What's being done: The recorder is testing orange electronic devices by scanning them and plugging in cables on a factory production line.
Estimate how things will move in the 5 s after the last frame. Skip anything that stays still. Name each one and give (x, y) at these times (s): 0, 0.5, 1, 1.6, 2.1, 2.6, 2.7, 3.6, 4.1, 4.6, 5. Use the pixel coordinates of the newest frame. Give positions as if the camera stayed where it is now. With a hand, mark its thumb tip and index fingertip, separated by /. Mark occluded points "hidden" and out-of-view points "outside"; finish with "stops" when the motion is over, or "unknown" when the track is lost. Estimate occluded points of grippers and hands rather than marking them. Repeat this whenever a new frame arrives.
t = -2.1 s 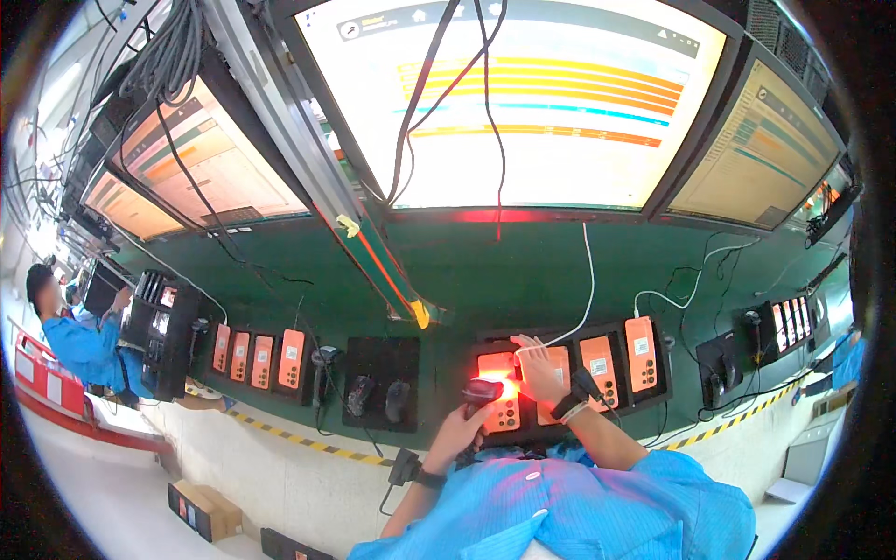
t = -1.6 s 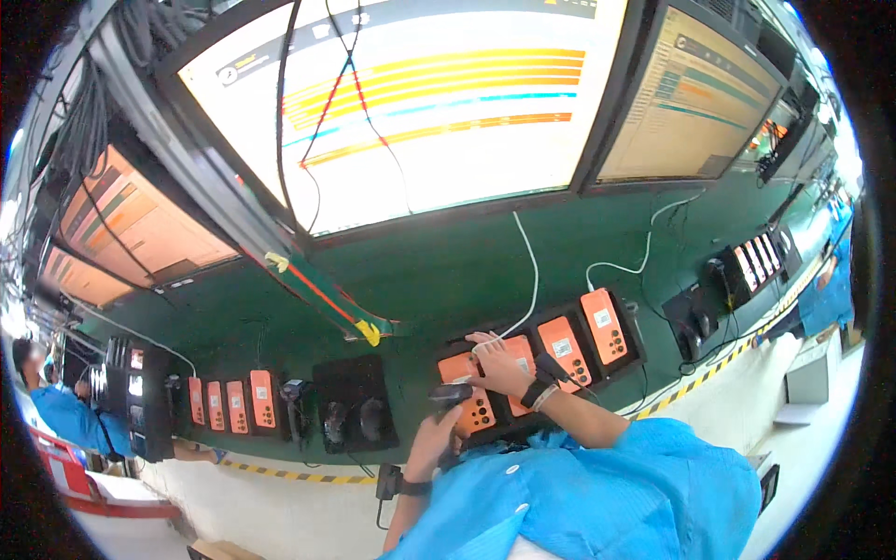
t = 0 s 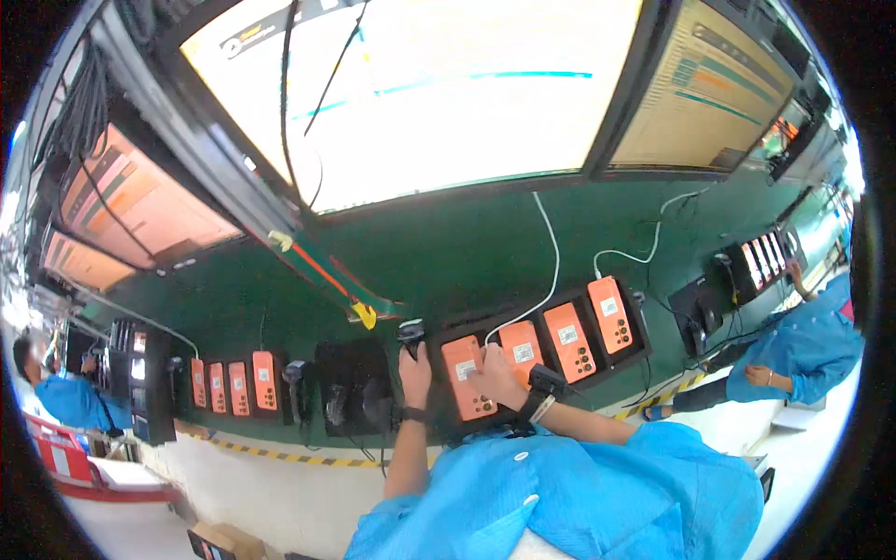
orange smartphone with label: (468, 377) (468, 378) (462, 399) (466, 392) (463, 357) (463, 357) (440, 350) (417, 333) (406, 349) (472, 349) (472, 351)
white USB cable: (556, 277) (538, 272) (521, 283) (533, 287) (495, 258) stops
black tray of orange phones: (546, 354) (546, 354) (546, 354) (546, 354) (546, 354) (529, 349) (527, 347) (517, 332) (508, 345) (535, 349) (531, 348)
left hand: (422, 345)/(413, 345) (451, 350)/(446, 340) (459, 381)/(454, 375) (469, 384)/(462, 374) (447, 338)/(428, 328) (427, 361)/(417, 359) (410, 360)/(400, 357) (361, 340)/(359, 344) (354, 365)/(346, 360) (454, 369)/(433, 356) (460, 375)/(434, 364)
right hand: (472, 371)/(482, 357) (485, 367)/(487, 356) (458, 368)/(454, 363) (466, 374)/(465, 369) (551, 331)/(556, 319) (621, 308)/(628, 316) (628, 304)/(629, 308) (651, 283)/(652, 269) (632, 297)/(631, 283) (610, 324)/(618, 311) (600, 329)/(618, 313)

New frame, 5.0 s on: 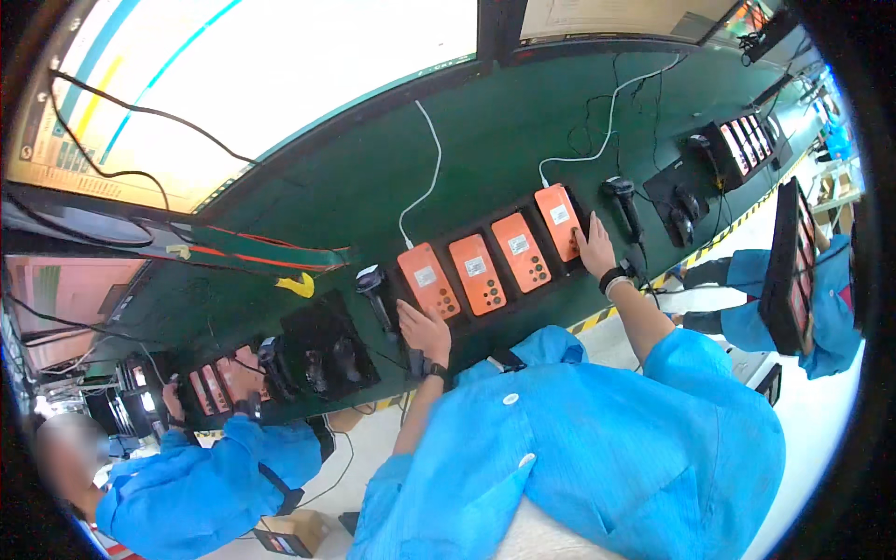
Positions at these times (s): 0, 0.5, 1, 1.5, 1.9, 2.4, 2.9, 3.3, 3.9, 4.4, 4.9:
left hand: (430, 305)/(400, 299) (422, 307)/(397, 306) (410, 307)/(388, 308) (433, 332)/(424, 328) (507, 461)/(502, 457) (394, 460)/(389, 454) (586, 503)/(590, 487) unknown
right hand: (578, 233)/(597, 212) (582, 239)/(597, 219) (579, 244)/(593, 221) (577, 244)/(592, 221) (631, 320)/(629, 310) (623, 302)/(619, 297) (482, 487)/(459, 482) (494, 444)/(485, 431) (513, 377)/(511, 370) (505, 385)/(503, 378) (502, 383)/(502, 375)

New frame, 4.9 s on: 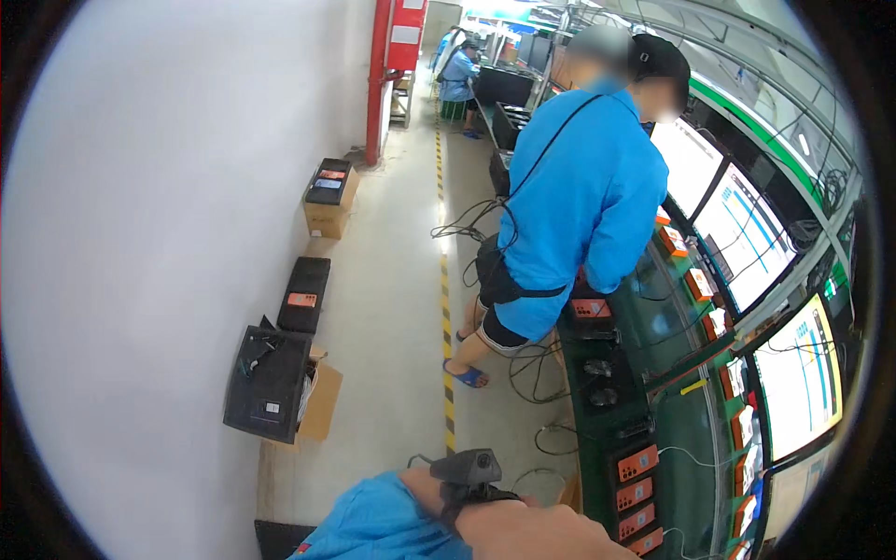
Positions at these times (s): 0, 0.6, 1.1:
left hand: outside outside/(548, 544) (611, 537)/(657, 502)
right hand: (507, 503)/(504, 504) (520, 512)/(519, 512) (529, 528)/(526, 526)

